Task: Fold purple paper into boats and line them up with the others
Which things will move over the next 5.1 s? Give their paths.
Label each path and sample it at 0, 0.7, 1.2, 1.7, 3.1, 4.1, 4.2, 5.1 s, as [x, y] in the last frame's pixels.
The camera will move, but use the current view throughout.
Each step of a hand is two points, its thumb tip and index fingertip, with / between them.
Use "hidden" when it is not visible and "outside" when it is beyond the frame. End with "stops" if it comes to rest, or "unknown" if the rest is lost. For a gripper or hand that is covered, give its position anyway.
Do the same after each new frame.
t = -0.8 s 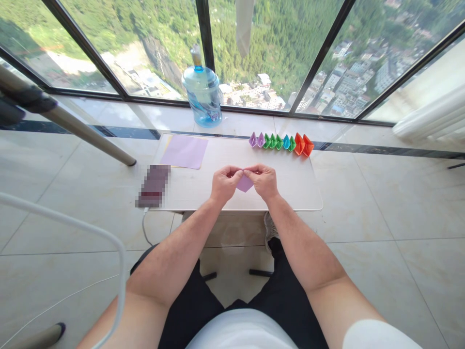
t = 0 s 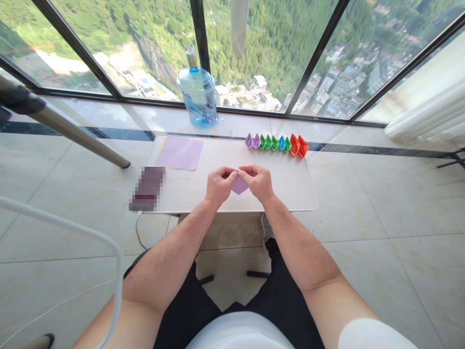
folded purple paper: [239, 184] [242, 194] [237, 179] [237, 180] [239, 174] [231, 162] stops
left hand: [239, 172]/[238, 174] [243, 185]/[239, 185] [234, 173]/[230, 174] [234, 174]/[230, 176] [235, 171]/[228, 173] [231, 170]/[228, 173] unknown
right hand: [239, 172]/[239, 169] [240, 180]/[242, 182] [251, 176]/[247, 175] [245, 178]/[246, 178] [243, 168]/[245, 171] [240, 171]/[241, 159] [241, 171]/[242, 160] [246, 161]/[244, 169]

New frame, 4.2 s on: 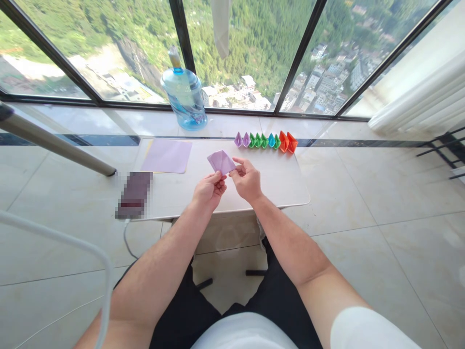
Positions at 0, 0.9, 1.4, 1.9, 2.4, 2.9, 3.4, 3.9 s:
folded purple paper: [222, 162] [223, 163] [229, 164] [229, 168] [221, 174] stops
right hand: [231, 170]/[231, 159] [235, 160]/[234, 168] [228, 166]/[231, 168] [229, 168]/[232, 173] [221, 176]/[224, 179] [226, 170]/[228, 167] [229, 172]/[229, 172] [229, 174]/[228, 172]

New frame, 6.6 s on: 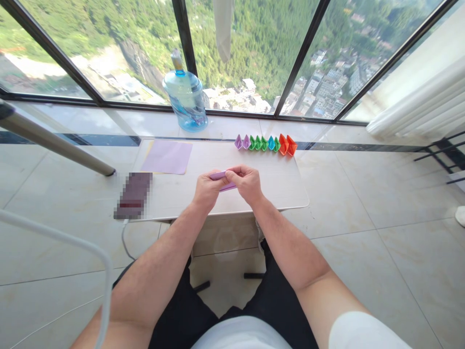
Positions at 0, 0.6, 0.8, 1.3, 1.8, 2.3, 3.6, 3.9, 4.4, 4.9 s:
folded purple paper: [225, 179] [225, 181] [224, 179] [223, 177] [220, 176] [219, 177] [226, 170] [226, 168] [229, 168] [230, 168]
left hand: [233, 177]/[231, 176] [235, 178]/[233, 179] [233, 175]/[232, 174] [231, 174]/[228, 171] [227, 172]/[223, 169] [224, 170]/[220, 170] [223, 175]/[219, 164] [222, 174]/[217, 163] [221, 169]/[219, 165] [220, 171]/[220, 166]
right hand: [227, 172]/[226, 173] [227, 171]/[227, 174] [225, 172]/[226, 170] [227, 169]/[229, 172] [227, 170]/[229, 174] [227, 172]/[230, 176] [233, 172]/[234, 164] [234, 172]/[236, 170] [240, 171]/[237, 166] [243, 170]/[236, 166]

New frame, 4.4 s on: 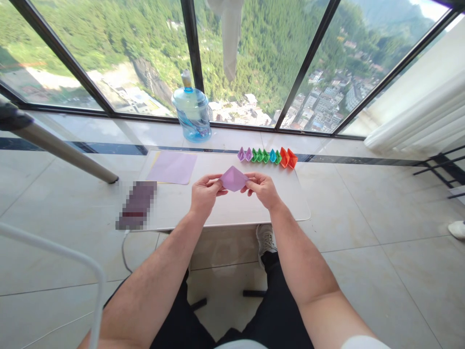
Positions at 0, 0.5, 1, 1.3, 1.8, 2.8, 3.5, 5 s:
folded purple paper: [233, 179] [234, 179] [233, 180] [234, 181] [232, 180] [226, 181] stops
right hand: [244, 182]/[241, 178] [246, 181]/[240, 178] [246, 181]/[240, 179] [245, 183]/[239, 181] [245, 185]/[237, 180] [237, 184]/[237, 183] [232, 184]/[233, 185] [233, 182]/[234, 186]

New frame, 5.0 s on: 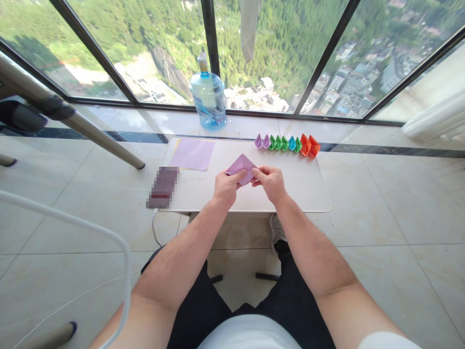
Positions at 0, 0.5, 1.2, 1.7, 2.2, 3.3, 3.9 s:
folded purple paper: [243, 169] [246, 165] [244, 169] [244, 169] [245, 164] [254, 174] [254, 178]
left hand: [249, 170]/[244, 168] [237, 163]/[236, 166] [246, 168]/[242, 168] [245, 168]/[243, 167] [235, 159]/[239, 165] [250, 175]/[247, 175] [245, 174]/[244, 172]
right hand: [251, 169]/[251, 173] [253, 169]/[253, 173] [250, 171]/[252, 177] [250, 171]/[253, 177] [254, 166]/[257, 167] [255, 177]/[254, 179] [261, 179]/[251, 173]

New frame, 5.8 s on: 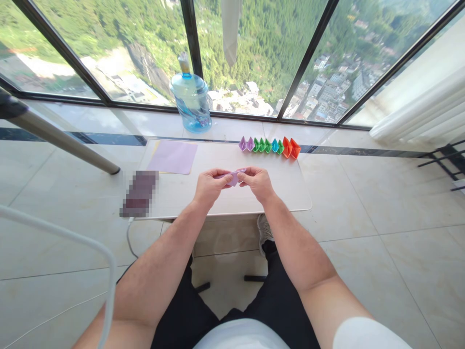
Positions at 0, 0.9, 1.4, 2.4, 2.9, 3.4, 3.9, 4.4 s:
left hand: [235, 175]/[231, 175] [236, 176]/[231, 175] [237, 178]/[232, 177] [228, 170]/[221, 173] [233, 173]/[227, 171] [236, 178]/[235, 170] [237, 179]/[237, 169] [233, 178]/[234, 176]
right hand: [236, 174]/[236, 172] [240, 170]/[240, 174] [238, 173]/[239, 177] [236, 174]/[235, 176] [227, 179]/[229, 177] [233, 175]/[232, 170] [236, 174]/[235, 172] [237, 175]/[237, 175]

